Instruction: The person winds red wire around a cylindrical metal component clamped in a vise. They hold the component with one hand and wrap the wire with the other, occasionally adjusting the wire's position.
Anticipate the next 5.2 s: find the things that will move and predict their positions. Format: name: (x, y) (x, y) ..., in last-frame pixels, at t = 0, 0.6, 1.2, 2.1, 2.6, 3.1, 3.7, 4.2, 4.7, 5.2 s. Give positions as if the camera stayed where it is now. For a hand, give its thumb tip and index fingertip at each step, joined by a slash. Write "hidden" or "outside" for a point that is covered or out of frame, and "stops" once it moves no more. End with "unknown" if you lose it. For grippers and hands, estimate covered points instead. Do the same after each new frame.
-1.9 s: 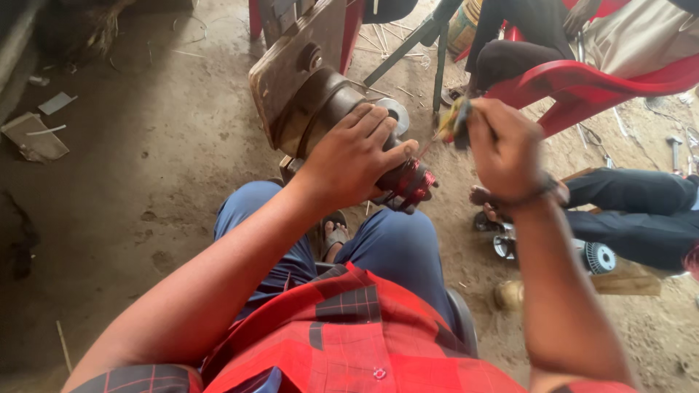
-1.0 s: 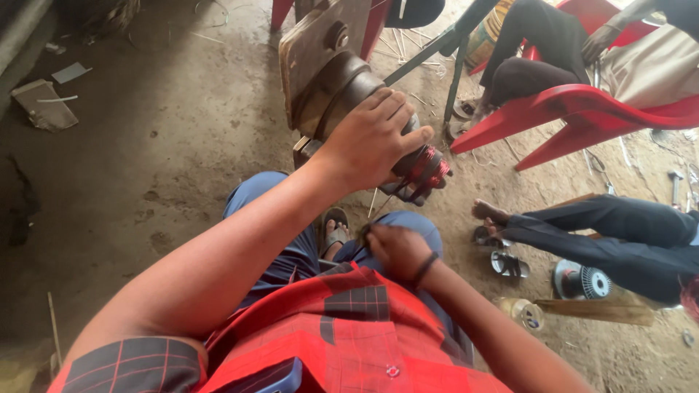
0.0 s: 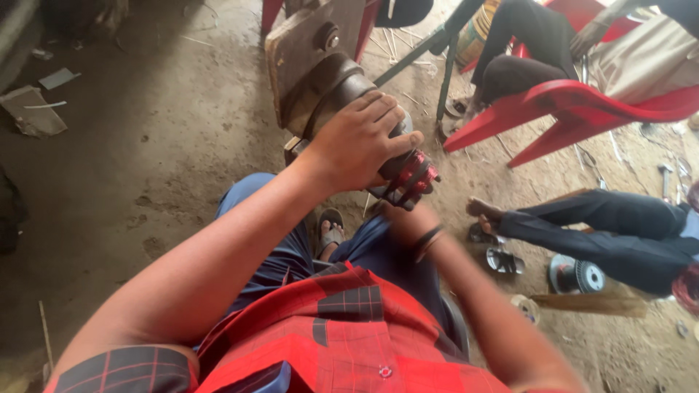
small yellow and black wire guide pad: (378, 209) (367, 220) (351, 229) (429, 142) (439, 129) (436, 140) (443, 137) (454, 131) (443, 144) (431, 147)
left hand: (389, 176)/(418, 135) (389, 166)/(416, 124) (387, 161)/(414, 124) (378, 172)/(417, 132) (384, 174)/(418, 136) (387, 170)/(416, 133) (385, 175)/(416, 135) (389, 171)/(416, 134) (388, 169)/(412, 132) (385, 167)/(411, 128)
right hand: (384, 207)/(380, 206) (377, 221)/(373, 222) (355, 237)/(350, 235) (439, 139)/(428, 143) (456, 131)/(451, 131) (461, 150)/(443, 160) (461, 131)/(459, 139) (478, 138)/(469, 145) (470, 156)/(467, 165) (466, 157)/(459, 163)

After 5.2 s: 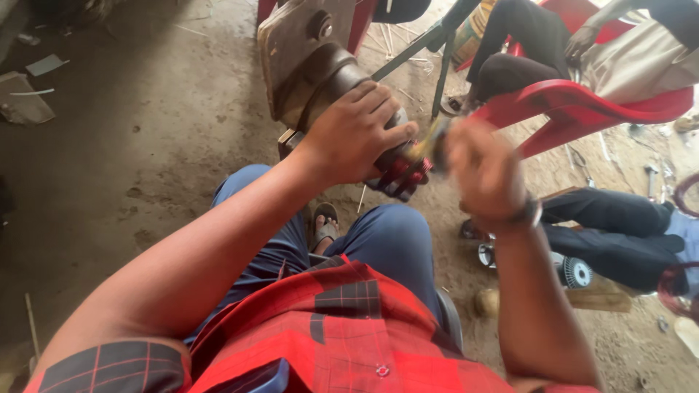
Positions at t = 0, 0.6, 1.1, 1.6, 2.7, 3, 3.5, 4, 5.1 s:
red enamelled winding wire: (405, 171) (410, 170) (413, 167) (410, 173) (406, 181) (405, 179) (404, 178) (396, 178) (388, 177)
small yellow and black wire guide pad: (431, 145) (445, 131) (444, 129) (426, 163) hidden hidden hidden hidden hidden
left hand: (386, 164)/(413, 126) (384, 168)/(412, 129) (387, 168)/(414, 130) (386, 169)/(412, 132) (395, 181)/(425, 141) (395, 181)/(428, 141) (385, 173)/(411, 137) (383, 188)/(412, 134) (382, 201)/(415, 142)
right hand: (465, 156)/(458, 162) (452, 150)/(449, 148) (455, 148)/(451, 156) (451, 174)/(443, 182) (386, 205)/(382, 198) (381, 199)/(379, 183) (375, 203)/(370, 198) (371, 204)/(367, 195) (369, 200)/(364, 192)

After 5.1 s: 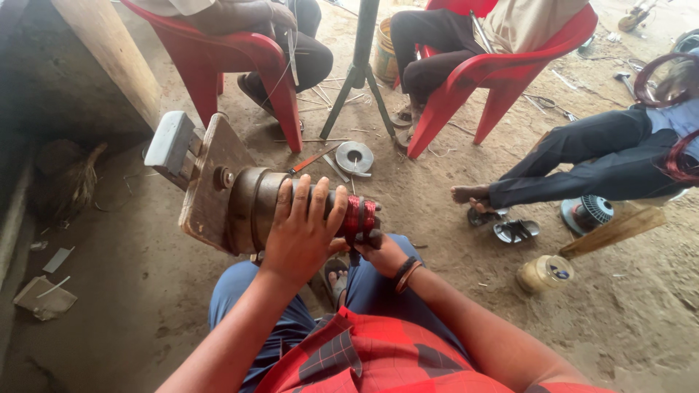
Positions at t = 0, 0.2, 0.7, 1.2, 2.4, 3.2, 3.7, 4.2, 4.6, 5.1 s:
red enamelled winding wire: (359, 216) (359, 214) (357, 218) (354, 226) (368, 227) (365, 219) (348, 211) (375, 205) (363, 204) (382, 213)
small yellow and black wire guide pad: hidden hidden hidden hidden (363, 187) (354, 231) (346, 267) (364, 175) (340, 283) hidden
left hand: (346, 246)/(341, 188) (346, 246)/(342, 187) (332, 240)/(341, 188) (329, 249)/(325, 188) (323, 247)/(320, 189) (324, 241)/(315, 184) (326, 231)/(309, 175) (326, 233)/(318, 178) (332, 228)/(316, 172) (334, 244)/(333, 188)
right hand: (353, 244)/(346, 239) (352, 243)/(346, 240) (352, 246)/(345, 241) (350, 252)/(345, 248) (375, 192)/(364, 186) (362, 202)/(356, 197) (368, 261)/(370, 262) (373, 179)/(365, 177) (350, 279)/(349, 275) (349, 210)/(339, 206)

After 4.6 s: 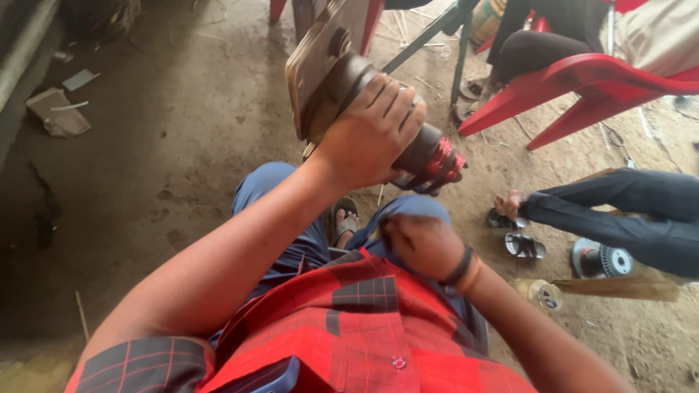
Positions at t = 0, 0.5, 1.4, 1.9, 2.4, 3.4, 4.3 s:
red enamelled winding wire: (442, 163) (440, 180) (429, 169) (430, 167) (434, 168) (434, 169) (428, 171)
left hand: (399, 173)/(418, 105) (400, 191)/(435, 132) (405, 179)/(437, 118) stops
right hand: (393, 232)/(392, 227) (407, 161)/(399, 152) (384, 196)/(378, 199) (387, 192)/(381, 198) (383, 191)/(379, 201) (382, 195)/(376, 197) (380, 195)/(373, 199)

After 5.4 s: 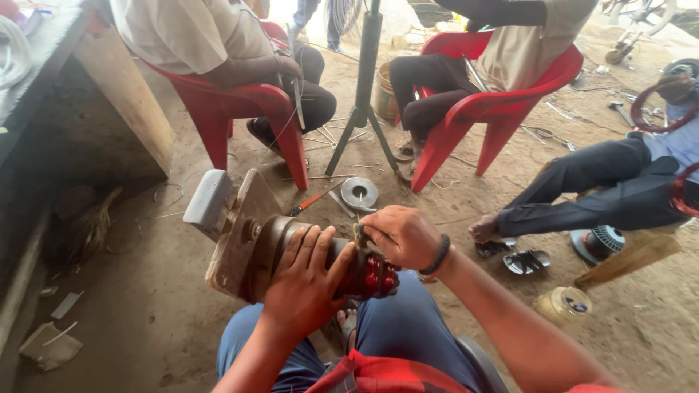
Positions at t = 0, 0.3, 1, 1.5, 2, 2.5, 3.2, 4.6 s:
red enamelled winding wire: (378, 275) (376, 282) (372, 276) (367, 275) (363, 280) (367, 281) (374, 278) (377, 282)
left hand: (345, 297)/(350, 243) (341, 303)/(351, 251) (338, 300)/(348, 253) (339, 300)/(344, 252) (338, 306)/(345, 254) (337, 286)/(342, 255) (343, 292)/(343, 253) (357, 308)/(361, 276)
right hand: (367, 232)/(363, 224) (370, 238)/(362, 233) (355, 286)/(338, 280) (344, 303)/(337, 293) (344, 301)/(340, 301) (344, 303)/(340, 297) (351, 309)/(344, 303) (352, 313)/(343, 299)

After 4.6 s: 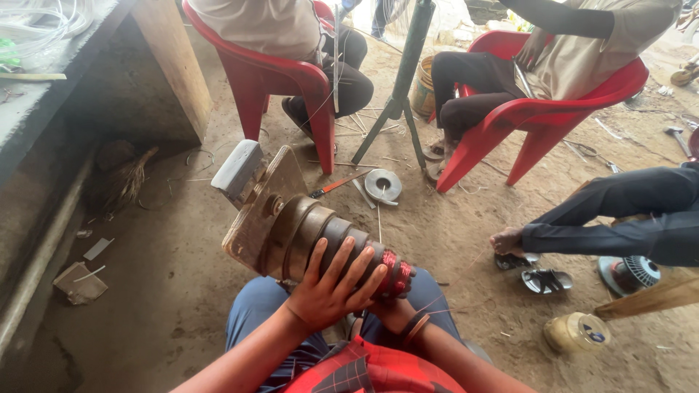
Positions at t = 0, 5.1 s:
red enamelled winding wire: (394, 274) (393, 260)
left hand: (375, 296)/(383, 265) outside
right hand: (365, 301)/(358, 285) (370, 271)/(368, 271)

